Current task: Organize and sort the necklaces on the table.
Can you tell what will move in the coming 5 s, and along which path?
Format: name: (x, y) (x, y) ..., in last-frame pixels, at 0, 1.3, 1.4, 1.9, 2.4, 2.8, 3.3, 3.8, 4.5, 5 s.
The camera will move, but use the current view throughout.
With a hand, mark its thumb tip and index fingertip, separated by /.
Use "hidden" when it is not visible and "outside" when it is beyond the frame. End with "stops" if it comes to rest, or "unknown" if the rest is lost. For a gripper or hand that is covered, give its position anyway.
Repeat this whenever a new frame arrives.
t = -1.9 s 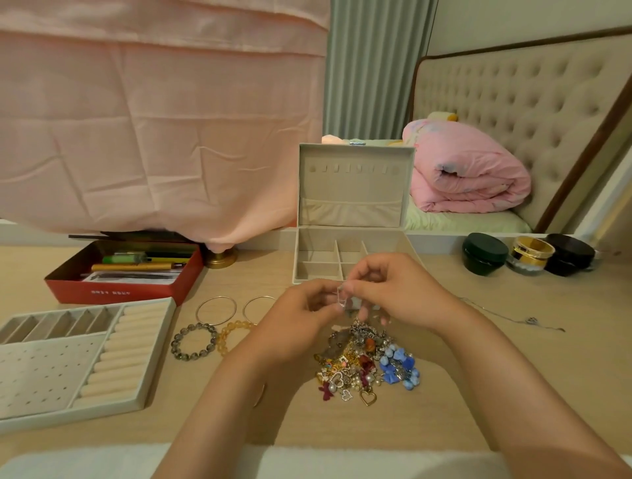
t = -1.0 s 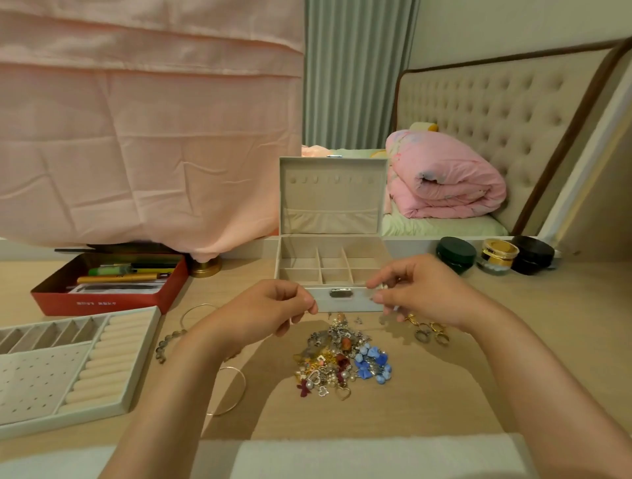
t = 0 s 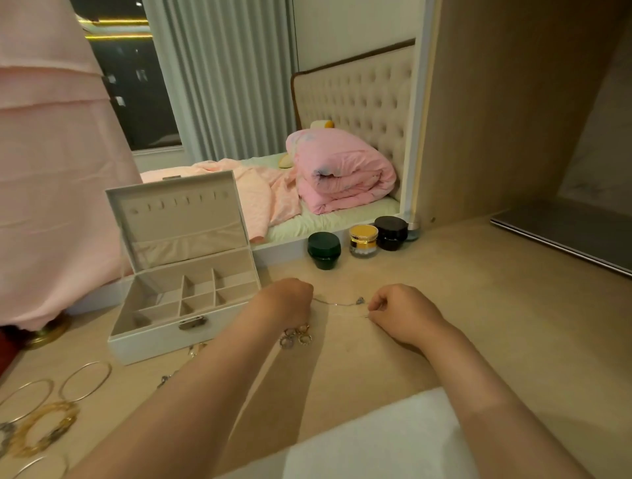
fine silver chain necklace: hidden (155, 387) (153, 387) (150, 343) (146, 334) (133, 315) (213, 340) (308, 352) (294, 342) (331, 275)
small silver charm: hidden hidden hidden hidden (200, 296) (217, 284) hidden hidden (379, 344) (379, 344)
left hand: (302, 306)/(305, 300) (148, 387)/(152, 381) (146, 382)/(155, 378) (144, 351)/(157, 338) (130, 358)/(142, 370) (92, 346)/(98, 367) (172, 345)/(178, 365) (249, 357)/(258, 365) (282, 333)/(295, 338) (283, 263)/(295, 266)
right hand: (373, 310)/(369, 310) (150, 382)/(143, 376) (150, 384)/(150, 376) (149, 326)/(144, 320) (160, 295)/(146, 284) (179, 282)/(157, 271) (253, 338)/(248, 331) (354, 351)/(353, 351) (301, 343)/(292, 348) (368, 281)/(369, 286)

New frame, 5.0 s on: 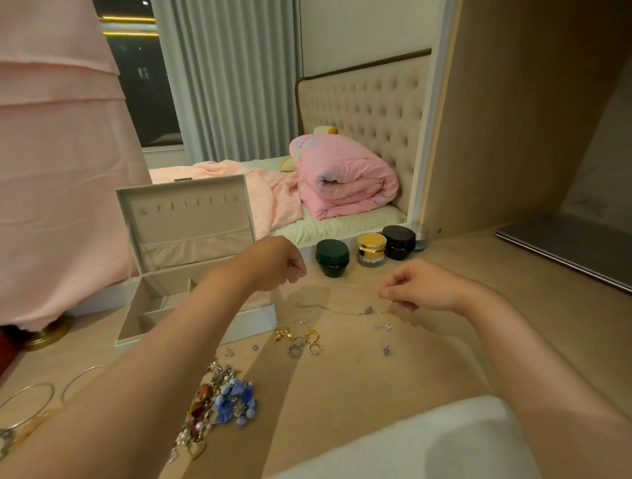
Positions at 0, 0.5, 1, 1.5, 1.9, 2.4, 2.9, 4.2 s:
fine silver chain necklace: (342, 285) (344, 294) (364, 295) stops
small silver charm: (387, 351) (387, 351) (387, 351) (305, 343) hidden hidden hidden hidden
gold necklace with small pendant: hidden hidden hidden hidden hidden (130, 423) (131, 420) (35, 414)
left hand: (293, 272)/(305, 275) (300, 285)/(308, 292) (323, 289)/(328, 283) (281, 349)/(289, 345) (153, 390)/(162, 388) (152, 417)/(145, 405) (138, 415)/(143, 408) (77, 357)/(96, 364)
right hand: (380, 293)/(380, 298) (380, 291)/(374, 289) (378, 331)/(378, 329) (324, 358)/(307, 360) (222, 383)/(211, 387) (152, 402)/(153, 400) (157, 393)/(154, 390) (128, 383)/(122, 378)

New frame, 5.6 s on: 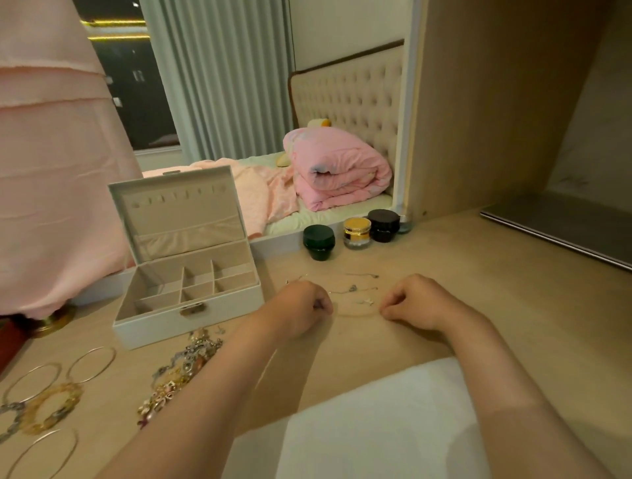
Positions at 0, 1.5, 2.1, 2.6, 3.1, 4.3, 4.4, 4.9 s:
long silver pendant necklace: hidden (124, 382) (123, 374) (74, 356) (41, 333) (193, 329) (245, 332) (349, 349)
left hand: (321, 310)/(330, 313) (154, 368)/(159, 366) (159, 364)/(157, 371) (123, 336)/(128, 332) (91, 313)/(107, 314) (167, 314)/(173, 322) (213, 317)/(217, 326) (300, 334)/(302, 341)
right hand: (384, 314)/(381, 314) (160, 367)/(159, 369) (159, 356)/(154, 357) (122, 338)/(125, 344) (110, 312)/(110, 315) (278, 304)/(273, 317) (310, 311)/(310, 320) (401, 344)/(402, 341)

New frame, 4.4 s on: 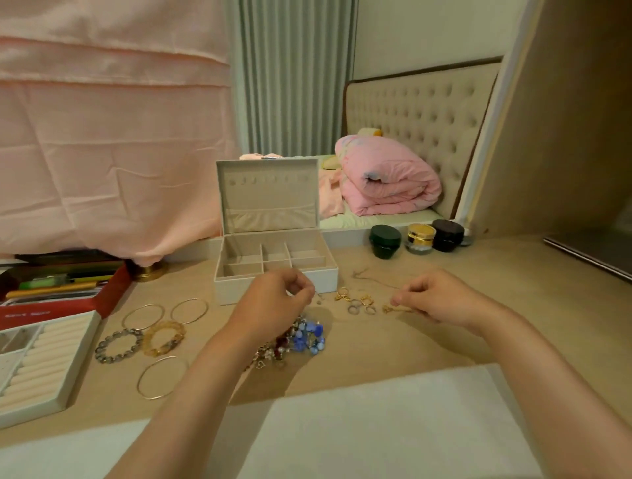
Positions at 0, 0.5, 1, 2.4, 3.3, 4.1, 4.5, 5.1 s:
long silver pendant necklace: (354, 298) (425, 333) (417, 333) (435, 333) stops
short delicate silver necklace: hidden hidden hidden (251, 308) (232, 298) (263, 284) (343, 285) (413, 262)
left hand: (310, 285)/(313, 294) (374, 317)/(374, 324) (374, 318)/(383, 322) (243, 298)/(246, 305) (222, 285)/(229, 289) (271, 292)/(276, 280) (316, 284)/(323, 299) (371, 261)/(374, 267)
right hand: (391, 296)/(390, 304) (468, 342)/(469, 339) (448, 332)/(440, 334) (265, 298)/(261, 298) (245, 303)/(239, 299) (262, 280)/(253, 271) (375, 282)/(365, 279) (447, 266)/(443, 269)

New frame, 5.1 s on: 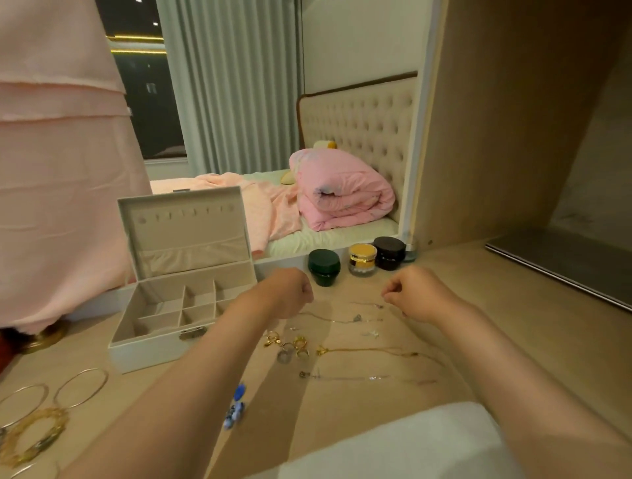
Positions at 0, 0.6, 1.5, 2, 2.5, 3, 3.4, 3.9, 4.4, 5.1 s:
short delicate silver necklace: (348, 295) (337, 292) (361, 291) stops
gold chain necklace with chunky pendant: (165, 415) (165, 415) (165, 415) (165, 410) (132, 407) (90, 401) (91, 397) (46, 398) (74, 362) (310, 304)
left hand: (305, 296)/(308, 303) (299, 289)/(305, 284) (159, 375)/(167, 375) (155, 393)/(162, 392) (132, 362)/(134, 372) (95, 345)/(100, 356) (104, 366)/(113, 379) (35, 323)/(54, 331) (78, 270)/(94, 280) (264, 278)/(248, 275)
right hand: (386, 295)/(381, 299) (369, 286)/(364, 286) (187, 367)/(177, 366) (184, 377)/(180, 380) (131, 382)/(135, 399) (120, 341)/(121, 368) (111, 343)/(125, 353) (110, 388)/(107, 402) (106, 386)/(108, 384) (343, 306)/(346, 315)

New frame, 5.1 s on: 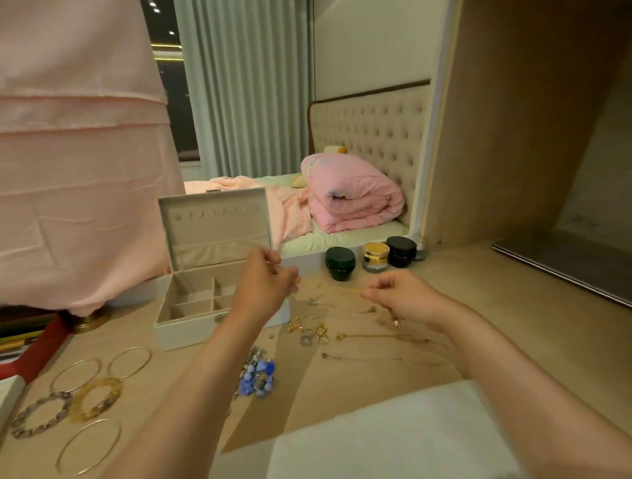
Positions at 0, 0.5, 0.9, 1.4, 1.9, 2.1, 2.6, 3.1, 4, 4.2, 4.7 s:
gold chain necklace with chunky pendant: (336, 287) (407, 310) (421, 316) (406, 320) stops
charm bracelet with red beads and hearts: (207, 403) (207, 403) (207, 403) (207, 403) (207, 403) (207, 403) (212, 402) (214, 402) (224, 402) (225, 403) (204, 400)
left hand: (292, 267)/(280, 263) (368, 310)/(372, 312) (385, 313)/(386, 314) (359, 306)/(359, 308) (204, 359)/(209, 363) (183, 378)/(189, 381) (184, 407)/(185, 401) (202, 386)/(199, 379) (239, 378)/(245, 362) (236, 382)/(242, 360) (203, 392)/(203, 386)
right hand: (362, 292)/(364, 301) (437, 312)/(433, 313) (454, 313)/(446, 313) (397, 299)/(384, 296) (234, 353)/(224, 352) (210, 378)/(205, 371) (231, 353)/(221, 346) (217, 357)/(215, 353) (236, 356)/(229, 355) (251, 374)/(246, 369) (249, 366)/(249, 365)

